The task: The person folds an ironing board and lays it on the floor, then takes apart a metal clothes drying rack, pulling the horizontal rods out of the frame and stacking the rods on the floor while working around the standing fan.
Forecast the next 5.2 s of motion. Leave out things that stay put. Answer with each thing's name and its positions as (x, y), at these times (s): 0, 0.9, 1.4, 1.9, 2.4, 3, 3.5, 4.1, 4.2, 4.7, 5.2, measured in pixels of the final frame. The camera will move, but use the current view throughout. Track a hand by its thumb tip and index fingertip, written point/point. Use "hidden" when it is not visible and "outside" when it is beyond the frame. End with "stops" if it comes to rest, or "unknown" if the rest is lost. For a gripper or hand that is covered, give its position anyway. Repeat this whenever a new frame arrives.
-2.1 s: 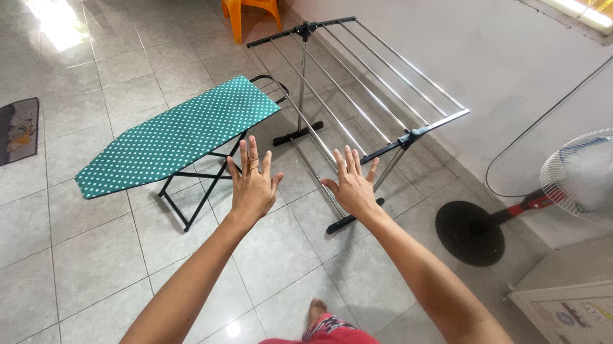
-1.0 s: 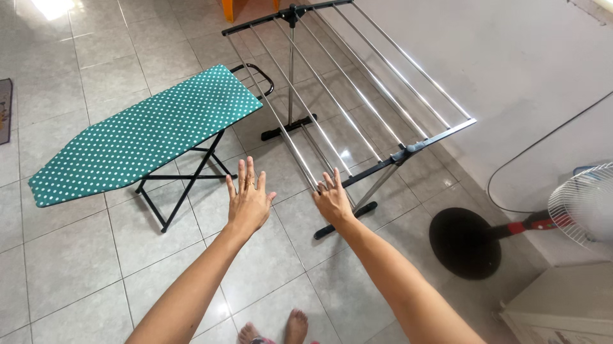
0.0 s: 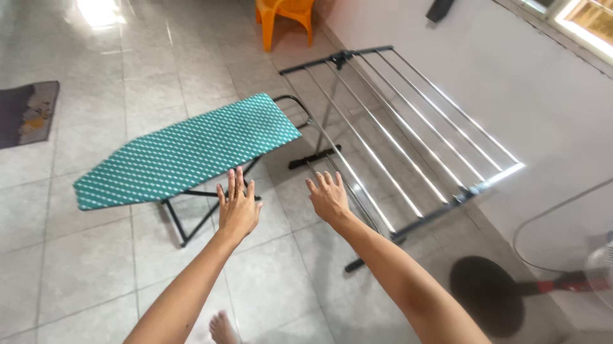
teal polka-dot ironing board: (192, 153) (192, 153) (192, 153) (198, 163) (188, 153) (203, 142) (213, 137) (220, 128) (219, 130) stops
left hand: (261, 204)/(250, 182) (186, 205)/(182, 189) (206, 203)/(202, 187) (204, 190)/(212, 175) (199, 162)/(199, 161) (186, 159)/(179, 151) (198, 154)/(181, 140) (199, 143)/(188, 140) (195, 149)/(192, 151) (160, 143)/(166, 140) (159, 144)/(167, 143)
right hand: (311, 197)/(309, 179) (261, 188)/(260, 171) (255, 190)/(249, 175) (249, 173)/(244, 164) (226, 153)/(225, 149) (233, 145)/(229, 140) (233, 146)/(248, 138) (213, 161)/(218, 161) (214, 162)/(218, 163) (216, 158)/(221, 164) (218, 158)/(224, 165)

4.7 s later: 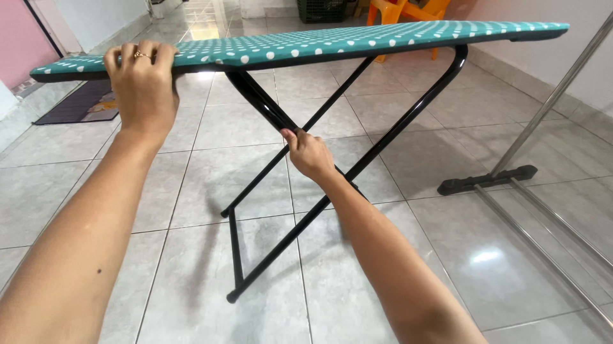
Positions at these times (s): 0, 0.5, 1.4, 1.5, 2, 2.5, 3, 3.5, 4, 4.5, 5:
teal polka-dot ironing board: (297, 48) (287, 51) (290, 135) (298, 149) (289, 167) (276, 179) (238, 181) (230, 181) (232, 178) (236, 178) (242, 173)
left hand: (157, 61)/(170, 54) (159, 69)/(176, 67) (245, 116)/(252, 114) (239, 138)/(252, 132) (217, 160)/(232, 152) (198, 174)/(212, 171) (174, 199)/(181, 188) (169, 208)/(179, 200) (217, 226)/(241, 215) (214, 237)/(238, 225) (209, 233)/(225, 217)
right hand: (282, 129)/(292, 149) (286, 131)/(298, 152) (240, 205)/(259, 203) (236, 208)/(258, 206) (222, 236)/(242, 227) (210, 260)/(225, 243) (341, 190)/(336, 207) (312, 205)/(312, 208) (303, 205)/(305, 207) (295, 206)/(296, 210) (288, 205)/(295, 215)

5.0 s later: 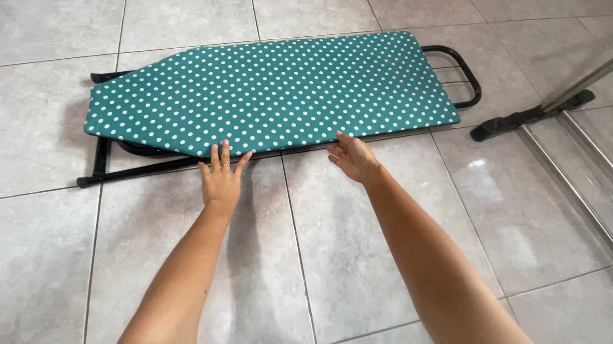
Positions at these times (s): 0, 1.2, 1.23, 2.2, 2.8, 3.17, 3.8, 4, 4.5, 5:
teal polka-dot ironing board: (278, 93) (436, 247) stops
left hand: (232, 176)/(248, 151) (551, 187)/(567, 173) (564, 186)/(579, 173) unknown
right hand: (340, 133)/(341, 140) outside outside unknown

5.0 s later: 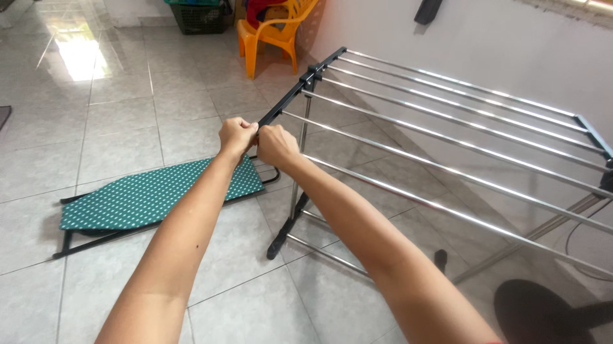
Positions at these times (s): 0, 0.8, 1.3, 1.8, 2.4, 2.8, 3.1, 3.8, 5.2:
metal clothes drying rack: (436, 129) (431, 128) (436, 134) (446, 131) (489, 140) (489, 140) (489, 128) (462, 112) (461, 109)
thin chrome rod: (421, 201) (419, 199) (423, 204) (436, 215) (436, 216) (417, 210) (406, 169) (406, 171) (402, 191)
left hand: (257, 126)/(253, 133) (261, 124)/(256, 132) (258, 124)/(254, 133) (267, 121)/(261, 116) (444, 202)/(425, 199) (490, 245)/(495, 240) (476, 201)/(486, 202) outside outside
right hand: (263, 146)/(260, 145) (261, 140)/(263, 142) (255, 140)/(261, 142) (281, 163)/(285, 149) (440, 217)/(447, 209) (575, 276)/(609, 263) outside outside outside

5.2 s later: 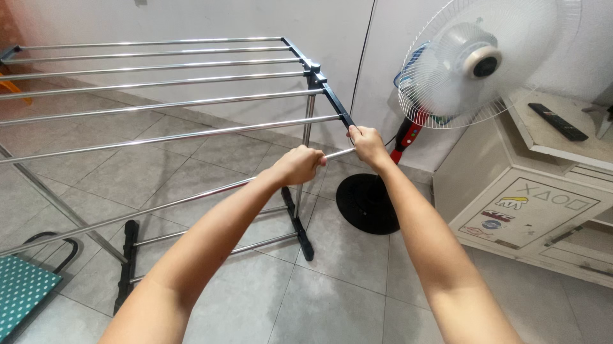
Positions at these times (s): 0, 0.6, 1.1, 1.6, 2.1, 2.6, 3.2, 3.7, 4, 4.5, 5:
metal clothes drying rack: (163, 105) (168, 106) (167, 108) (168, 118) stops
thin chrome rod: (172, 204) (187, 177) (173, 184) (109, 256) outside outside outside outside outside outside outside
left hand: (322, 161)/(322, 165) (313, 159)/(315, 157) (314, 157)/(311, 152) (239, 170)/(241, 169) (164, 261)/(162, 258) outside outside outside outside outside outside
right hand: (352, 126)/(348, 138) (353, 127)/(347, 136) (354, 129)/(350, 138) (320, 140)/(314, 126) (204, 229)/(198, 230) (163, 267)/(153, 273) outside outside outside outside (45, 332)/(17, 339)

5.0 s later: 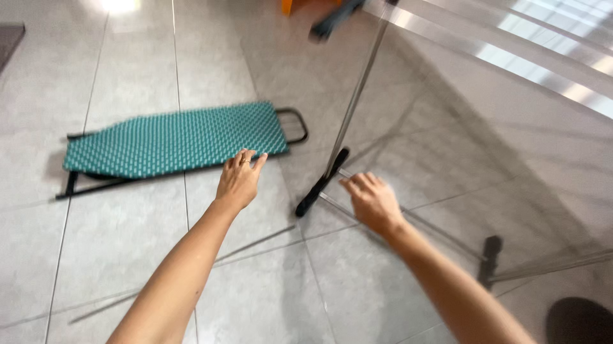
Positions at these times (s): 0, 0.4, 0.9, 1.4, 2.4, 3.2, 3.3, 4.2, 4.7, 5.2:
metal clothes drying rack: (469, 124) (469, 124) (569, 113) (555, 116) (551, 111) (553, 109) (558, 114) (553, 118) (552, 122) (552, 111)
thin chrome rod: (571, 114) (571, 114) (520, 153) (511, 155) (514, 153) (514, 157) (516, 163) (515, 165) (513, 169) (511, 170)
left hand: (252, 172)/(263, 152) (283, 87)/(296, 59) (331, 73)/(341, 37) (325, 79)/(339, 48) (316, 85)/(337, 48) (317, 76)/(342, 49) (317, 77)/(346, 49) (317, 75)/(348, 50) (315, 77)/(347, 49) (325, 74)/(338, 41)
right hand: (355, 188)/(341, 176) (372, 133)/(356, 120) (356, 62)/(365, 53) (349, 54)/(350, 57) (354, 58)/(357, 56) (355, 61)/(357, 63) (353, 63)/(358, 64) (355, 61)/(358, 61) (353, 60)/(358, 66) (344, 64)/(344, 71)

